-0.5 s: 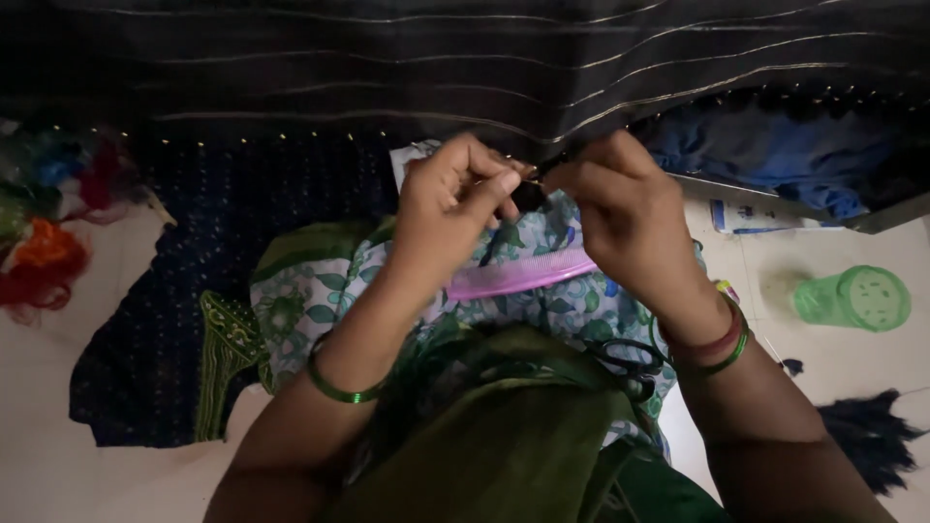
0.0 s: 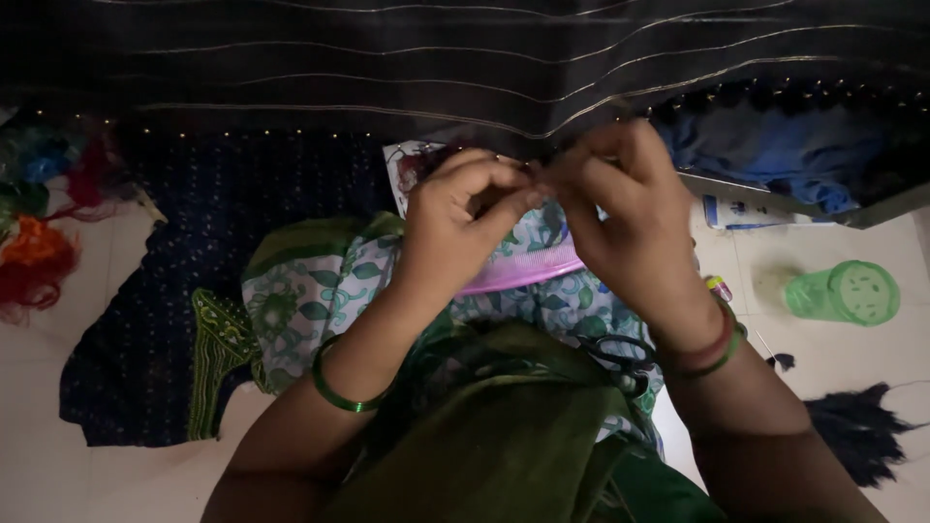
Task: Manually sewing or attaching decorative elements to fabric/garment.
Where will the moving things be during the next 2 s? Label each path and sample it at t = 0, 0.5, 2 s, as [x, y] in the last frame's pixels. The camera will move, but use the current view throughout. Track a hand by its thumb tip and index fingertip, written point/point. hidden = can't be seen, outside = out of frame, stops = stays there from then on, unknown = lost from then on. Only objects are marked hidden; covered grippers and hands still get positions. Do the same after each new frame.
thin gold thread: [535, 173] [512, 170] [547, 172]
left hand: [532, 198]/[535, 185] [516, 188]/[510, 182] [493, 167]/[482, 152]
right hand: [561, 180]/[557, 174] [539, 182]/[520, 167] [617, 185]/[625, 178]

